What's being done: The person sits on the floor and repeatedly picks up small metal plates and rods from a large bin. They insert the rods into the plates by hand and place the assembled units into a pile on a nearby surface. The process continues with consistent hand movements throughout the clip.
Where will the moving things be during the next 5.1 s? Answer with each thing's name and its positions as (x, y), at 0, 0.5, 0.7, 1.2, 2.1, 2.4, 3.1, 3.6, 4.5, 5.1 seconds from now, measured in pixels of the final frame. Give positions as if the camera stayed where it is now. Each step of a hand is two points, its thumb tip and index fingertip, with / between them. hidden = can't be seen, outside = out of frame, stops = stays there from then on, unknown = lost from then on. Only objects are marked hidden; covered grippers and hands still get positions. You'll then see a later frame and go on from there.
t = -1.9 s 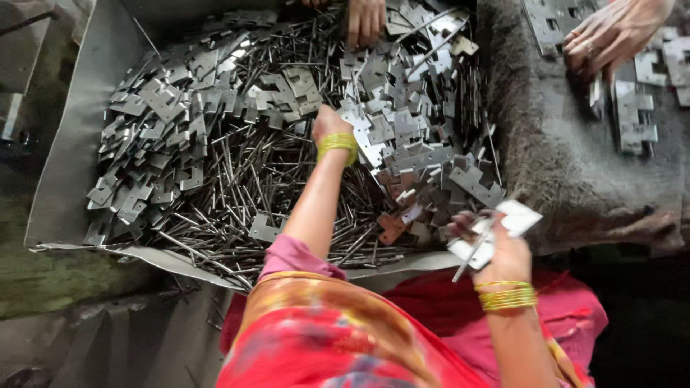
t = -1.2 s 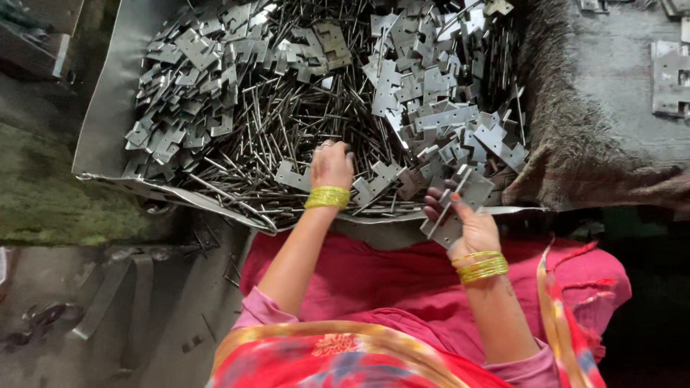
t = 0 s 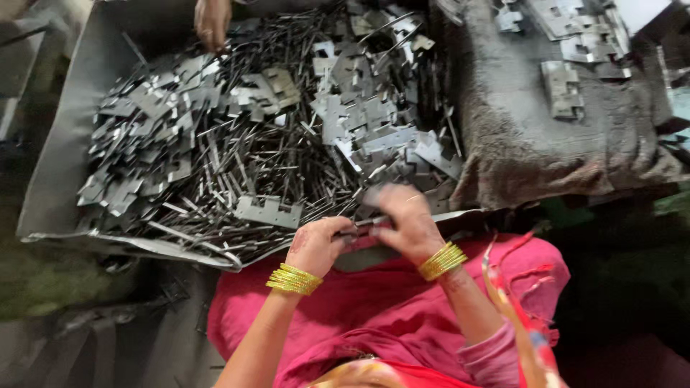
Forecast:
notched steel hinge plate: (363, 228) (596, 102) (578, 82) stops
notched steel hinge plate: (360, 226) (594, 97) (576, 78) stops
notched steel hinge plate: (268, 211) (268, 211) (284, 207) (280, 205) (304, 209) (339, 141) (355, 173) (362, 170) (409, 194) (370, 230)
notched steel hinge plate: hidden hidden hidden hidden hidden hidden hidden (246, 225) (401, 210) (364, 233)
left hand: (352, 236)/(352, 223) (274, 212)/(250, 181) (271, 200)/(245, 181) (278, 210)/(275, 203) (311, 225)/(288, 189) (288, 214)/(274, 199) (335, 195)/(327, 192) (240, 232)/(237, 233) (391, 196)/(381, 187) (351, 239)/(350, 227)
right hand: (381, 228)/(381, 202) (543, 79)/(580, 70) (436, 119)/(452, 102) (310, 211)/(291, 183) (324, 196)/(315, 190) (345, 159)/(340, 163) (355, 141)/(357, 146) (358, 163)/(363, 164) (416, 178)/(401, 174) (389, 232)/(384, 213)

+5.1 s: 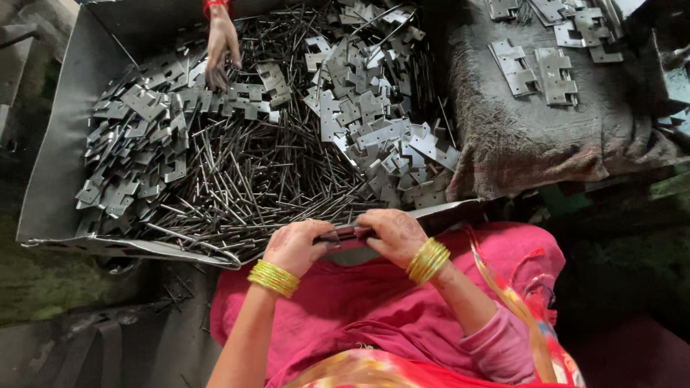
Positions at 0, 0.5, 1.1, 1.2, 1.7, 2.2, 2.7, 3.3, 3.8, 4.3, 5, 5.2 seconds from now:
notched steel hinge plate: (344, 236) (360, 218) (437, 175) (453, 162) hidden hidden hidden (517, 90) (517, 90) (517, 90) hidden hidden
notched steel hinge plate: (341, 239) (357, 220) (433, 175) (449, 162) hidden hidden hidden (514, 88) (514, 88) (514, 88) hidden hidden
thin steel rod: (345, 231) (358, 223) (450, 182) (467, 168) hidden hidden hidden hidden hidden hidden hidden hidden
notched steel hinge plate: hidden hidden hidden hidden hidden hidden (267, 195) (348, 169) (458, 225) (340, 247) (308, 237) (305, 263)
thin steel rod: hidden hidden hidden hidden hidden hidden hidden (339, 179) (443, 235) (349, 246) (345, 246) (343, 246)
notched steel hinge plate: hidden hidden hidden hidden hidden hidden hidden hidden hidden (262, 216) (306, 256) (305, 268)
left hand: (330, 246)/(329, 235) (343, 236)/(349, 219) (303, 212)/(300, 207) (301, 217)/(300, 213) (290, 239)/(289, 238) (169, 202)/(170, 201) (266, 261)/(257, 239) (321, 208)/(321, 202) (366, 158)/(358, 157) (268, 198)/(266, 195) (332, 250)/(337, 242) (317, 262)/(326, 249)
right hand: (369, 238)/(363, 219) (384, 241)/(371, 214) (445, 200)/(455, 182) (458, 189)/(475, 173) (390, 160)/(408, 136) (339, 228)/(351, 206) (296, 190)/(288, 184) (378, 181)/(376, 174) (461, 213)/(455, 208) (349, 228)/(340, 220) (337, 225)/(341, 201) (352, 252)/(347, 228)

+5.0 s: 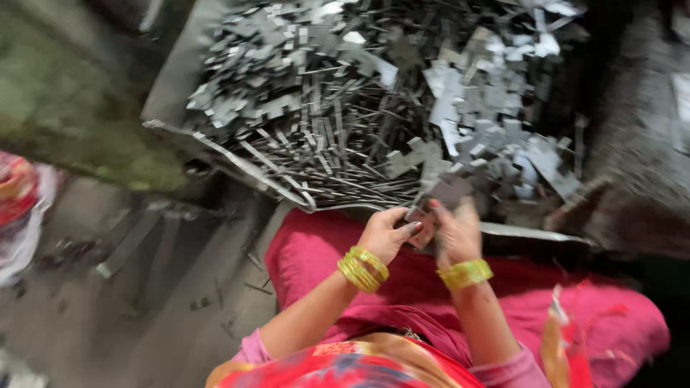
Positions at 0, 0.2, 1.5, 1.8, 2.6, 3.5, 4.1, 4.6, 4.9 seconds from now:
notched steel hinge plate: (440, 203) (424, 228) outside outside outside outside outside hidden hidden
notched steel hinge plate: (425, 221) (420, 232) outside outside outside outside outside hidden hidden
notched steel hinge plate: hidden hidden (529, 164) (490, 162) (542, 144) (442, 146) (422, 132) (497, 195) (486, 192)
notched steel hinge plate: (403, 160) (403, 160) (403, 160) (403, 160) (403, 160) (325, 173) (333, 174) (453, 181) (454, 181)
left hand: (420, 222)/(425, 216) (399, 228)/(411, 218) (459, 167)/(487, 153) (386, 193)/(389, 174) (396, 162)/(392, 160) (309, 179)/(303, 177) (318, 183)/(313, 180) (417, 182)/(414, 170) (420, 179)/(417, 167)
right hand: (435, 199)/(448, 177) (439, 232)/(446, 207) (570, 153)/(532, 169) (475, 174)/(473, 165) (519, 151)/(529, 146) (430, 157)/(438, 155) (434, 151)/(439, 140) (483, 177)/(474, 176) (464, 179)/(459, 173)

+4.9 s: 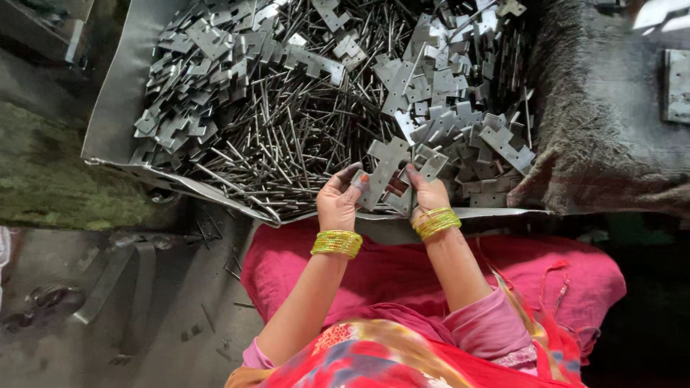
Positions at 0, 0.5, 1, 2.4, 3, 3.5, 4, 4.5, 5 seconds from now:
notched steel hinge plate: (420, 178) (397, 186) (397, 204) (601, 100) (625, 58) (625, 58) (625, 58) (625, 58) hidden
notched steel hinge plate: (383, 172) (383, 177) (391, 207) (601, 94) (637, 46) (637, 46) (637, 46) (637, 46) hidden
thin steel rod: (412, 183) (406, 189) (398, 196) hidden hidden hidden hidden hidden hidden
notched steel hinge plate: (387, 167) (387, 167) (387, 167) (387, 167) (387, 167) (387, 167) (378, 174) (371, 179) (367, 166)
notched steel hinge plate: hidden hidden hidden (236, 113) (395, 206) (392, 258) (539, 185) (378, 210) (422, 179)
left hand: (363, 176)/(359, 165) (368, 181)/(360, 167) (384, 208)/(388, 194) (231, 138)/(227, 138) (387, 187)/(380, 202) (391, 249)/(392, 234) (441, 275)/(464, 273) (366, 194)/(361, 165) (356, 189)/(345, 166)
right hand: (408, 169)/(404, 164) (413, 166)/(391, 161) (410, 197)/(423, 170) (592, 114)/(610, 106) (415, 230)/(414, 191) (401, 247)/(390, 209) (537, 188)/(518, 142) (389, 213)/(380, 208) (428, 188)/(420, 179)

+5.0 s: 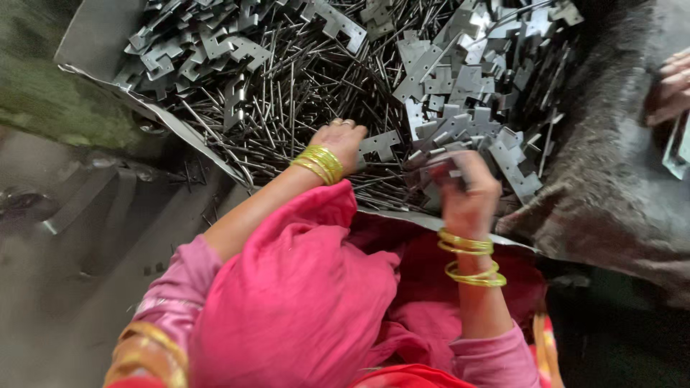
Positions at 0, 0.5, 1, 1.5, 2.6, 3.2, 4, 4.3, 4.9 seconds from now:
notched steel hinge plate: (378, 145) (348, 131) (427, 179) (388, 151) hidden hidden hidden hidden hidden
notched steel hinge plate: (440, 168) (457, 189) (443, 174) (398, 153) hidden hidden hidden hidden hidden
thin steel rod: (433, 162) (448, 185) hidden hidden hidden hidden hidden hidden hidden
notched steel hinge plate: hidden hidden hidden hidden hidden (400, 112) (450, 124) (380, 118) (406, 157)
notched steel hinge plate: hidden hidden hidden hidden hidden hidden (412, 68) (345, 92) (355, 103)
left hand: (363, 165)/(357, 140) (343, 132)/(340, 126) (436, 146)/(451, 124) (374, 161)/(375, 153) (378, 71)/(371, 74) (351, 73)/(348, 72) (397, 89)/(380, 82) (335, 110)/(332, 102) (347, 117)/(326, 104)
right hand: (443, 178)/(438, 167) (468, 166)/(457, 157) (468, 151)/(430, 139) (405, 134)/(428, 111) (440, 129)/(465, 94) (397, 122)/(405, 121) (429, 129)/(427, 129) (387, 130)/(392, 132) (406, 142)/(403, 138)

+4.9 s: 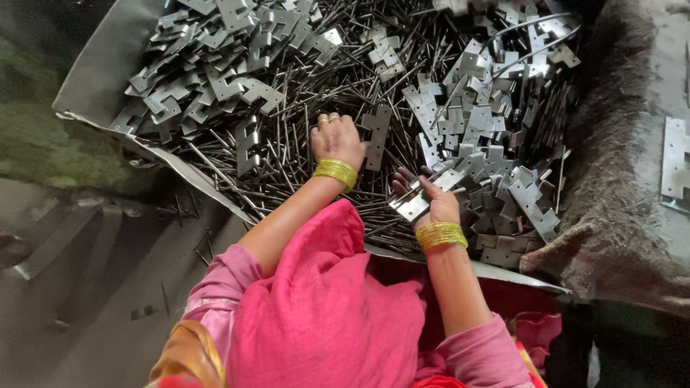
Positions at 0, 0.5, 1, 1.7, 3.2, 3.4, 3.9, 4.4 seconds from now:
notched steel hinge plate: (428, 194) (425, 196) (424, 166) (479, 175) outside stops
notched steel hinge plate: (375, 136) (381, 125) (409, 177) (477, 176) outside stops
thin steel rod: (418, 190) (418, 195) (408, 160) hidden hidden hidden hidden hidden
notched steel hinge plate: hidden hidden hidden (257, 94) (512, 183) (518, 230) (470, 207) (446, 180)
notched steel hinge plate: hidden hidden hidden hidden hidden hidden (418, 128) (424, 191)
thin steel rod: hidden hidden hidden hidden hidden hidden (465, 201) (425, 174)
left hand: (367, 149)/(345, 136) (380, 145)/(369, 131) (407, 178)/(391, 164) (277, 104)/(267, 97) (417, 111)/(429, 99) (438, 102)/(446, 97) (413, 116)/(407, 107) (416, 193)/(404, 176)
right hand: (427, 177)/(424, 172) (423, 180)/(420, 170) (417, 163)/(409, 157) (482, 187)/(489, 177) (493, 177)/(491, 174) (525, 208)/(510, 212) (474, 186)/(465, 179) (430, 175)/(429, 164)

